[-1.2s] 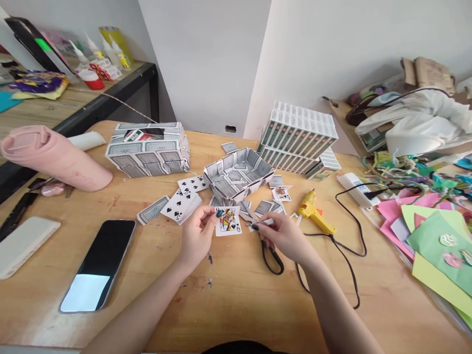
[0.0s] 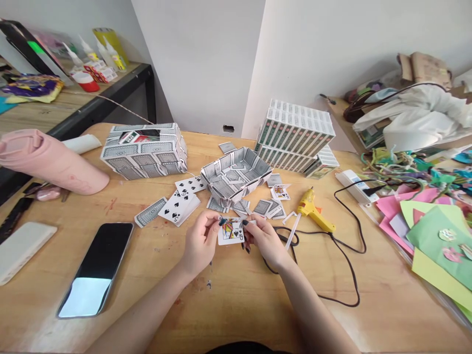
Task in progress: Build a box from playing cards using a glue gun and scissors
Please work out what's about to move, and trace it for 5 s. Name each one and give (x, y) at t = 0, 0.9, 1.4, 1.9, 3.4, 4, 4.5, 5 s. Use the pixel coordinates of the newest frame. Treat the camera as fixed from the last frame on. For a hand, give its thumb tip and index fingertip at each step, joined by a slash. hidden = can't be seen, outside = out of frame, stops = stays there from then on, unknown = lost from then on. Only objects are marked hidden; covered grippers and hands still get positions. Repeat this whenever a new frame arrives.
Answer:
cut queen playing card piece: (231, 231) (229, 241) (232, 245) (230, 246) (239, 238) (235, 247) (234, 247) (241, 239)
small playing card strip: (239, 221) hidden hidden hidden (234, 216) (229, 224) (227, 225) (237, 218)
left hand: (218, 222)/(220, 220) (234, 229)/(236, 225) (235, 233)/(238, 231) (235, 230)/(232, 237) (237, 232)/(232, 237) (230, 223)/(231, 229) (227, 222)/(227, 230) (234, 227)/(236, 226)
right hand: (243, 223)/(248, 231) (245, 229)/(247, 236) (243, 230)/(244, 237) (239, 229)/(238, 234) (242, 229)/(242, 235) (231, 236)/(233, 247) (230, 236)/(229, 243) (241, 228)/(238, 233)

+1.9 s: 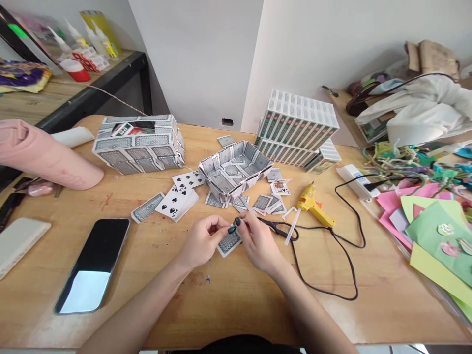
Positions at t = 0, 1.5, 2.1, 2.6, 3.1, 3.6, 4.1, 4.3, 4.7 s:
cut queen playing card piece: (229, 242) (238, 234) (234, 243) (233, 243) (240, 235) (241, 238) (237, 244) (236, 243) (228, 229)
small playing card strip: hidden (233, 212) (228, 220) (226, 221) (236, 214) (235, 215) (230, 217) (228, 216) (215, 207)
left hand: (235, 226)/(231, 233) (237, 228)/(231, 233) (230, 219)/(230, 224) (226, 218)/(226, 226) (234, 223)/(236, 222) (237, 228)/(232, 242) (232, 230)/(222, 246) (230, 230)/(219, 246) (221, 221)/(213, 238)
right hand: (238, 225)/(237, 230) (242, 225)/(241, 231) (230, 232)/(232, 243) (229, 232)/(228, 239) (240, 224)/(237, 229) (243, 224)/(244, 227) (240, 228)/(240, 233) (237, 230)/(236, 234) (226, 251)/(234, 222)

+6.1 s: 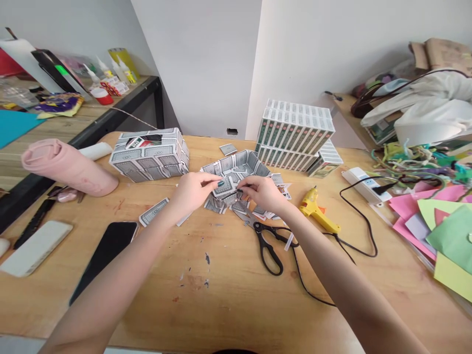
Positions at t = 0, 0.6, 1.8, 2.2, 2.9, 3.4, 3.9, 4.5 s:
cut queen playing card piece: (223, 187) (225, 187) (230, 189) (231, 188) (231, 188) (231, 186) (234, 189) (237, 192)
left hand: (218, 184)/(223, 181) (220, 185)/(222, 183) (230, 190)/(231, 192) (233, 191)/(237, 188) (232, 190)/(235, 187) (230, 189)/(233, 183) (232, 192)/(232, 195) (230, 193)/(223, 195)

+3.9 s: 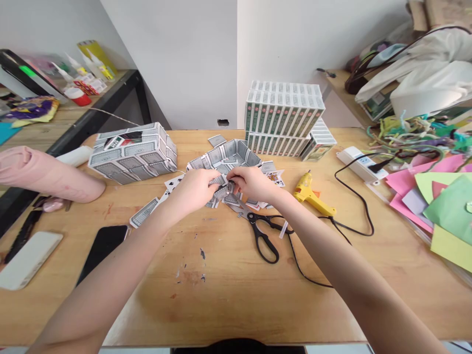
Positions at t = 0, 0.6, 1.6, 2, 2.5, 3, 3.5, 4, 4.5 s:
cut queen playing card piece: (222, 182) (226, 185) (235, 196) (240, 198) (242, 202) (251, 205) (254, 208) (247, 198) (244, 199)
small playing card strip: hidden hidden hidden hidden (246, 221) (256, 223) (260, 227) hidden hidden
open playing card box: (225, 161) (225, 161) (219, 167) (217, 170) (226, 173) (235, 176) (237, 175) (230, 171) (232, 167)
left hand: (219, 185)/(220, 188) (218, 186)/(210, 189) (222, 202)/(229, 202) (236, 209)/(236, 201) (208, 167)/(207, 155) (206, 174)/(209, 153) (207, 178)/(210, 154) (200, 173)/(208, 150) (205, 172)/(214, 149)
right hand: (236, 180)/(226, 183) (238, 177)/(231, 181) (241, 181)/(233, 184) (238, 187)/(240, 202) (242, 199)/(240, 207) (248, 201)/(245, 205) (251, 203)/(251, 209) (251, 193)/(244, 192) (237, 192)/(234, 198)

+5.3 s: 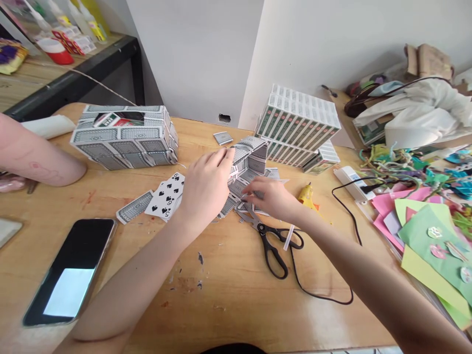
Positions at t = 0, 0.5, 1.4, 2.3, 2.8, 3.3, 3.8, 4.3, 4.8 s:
cut queen playing card piece: (247, 205) (243, 206) (242, 205) (242, 205) (268, 206) (254, 215) (247, 214) stops
small playing card strip: hidden hidden hidden hidden (275, 229) (258, 237) (251, 235) stops
open playing card box: (243, 170) (238, 172) (235, 171) (233, 170) (234, 170) (239, 173) stops
left hand: (219, 173)/(237, 150) (214, 167)/(230, 146) (209, 163)/(226, 142) (207, 161)/(222, 142) (208, 164)/(223, 143) (213, 169)/(229, 146) stops
right hand: (247, 195)/(245, 197) (245, 206)/(242, 210) (246, 203)/(237, 204) (244, 202)/(242, 205) (265, 205)/(261, 187) (250, 209)/(250, 206) (244, 207)/(246, 205) stops

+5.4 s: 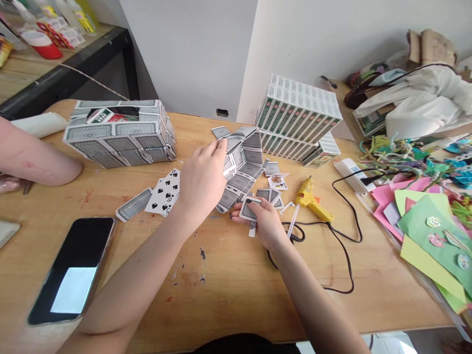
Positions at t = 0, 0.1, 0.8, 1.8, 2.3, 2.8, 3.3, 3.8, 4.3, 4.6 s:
cut queen playing card piece: (249, 208) (250, 208) (249, 208) (241, 205) (239, 205) (238, 203) (254, 192) (249, 194) (235, 194) (235, 194)
small playing card strip: (252, 230) (252, 230) (252, 230) (240, 227) (237, 225) (238, 223) hidden hidden hidden hidden
open playing card box: (239, 167) (239, 167) (240, 167) (239, 167) (237, 166) (234, 165) (232, 178) (236, 176) (235, 172) (236, 170)
left hand: (214, 165)/(229, 140) (214, 165)/(229, 141) (214, 164)/(229, 140) (213, 165)/(230, 143) (210, 164)/(227, 142) (206, 161)/(221, 138) (208, 169)/(219, 162) (220, 161)/(226, 158) (231, 194)/(220, 198) (230, 194)/(221, 200)
right hand: (247, 203)/(249, 199) (247, 202)/(249, 199) (249, 202)/(250, 200) (244, 200)/(245, 203) (243, 197)/(243, 199) (239, 200)/(244, 195) (263, 189)/(263, 187) (250, 194)/(242, 194) (238, 196)/(241, 198) (235, 199)/(238, 197)

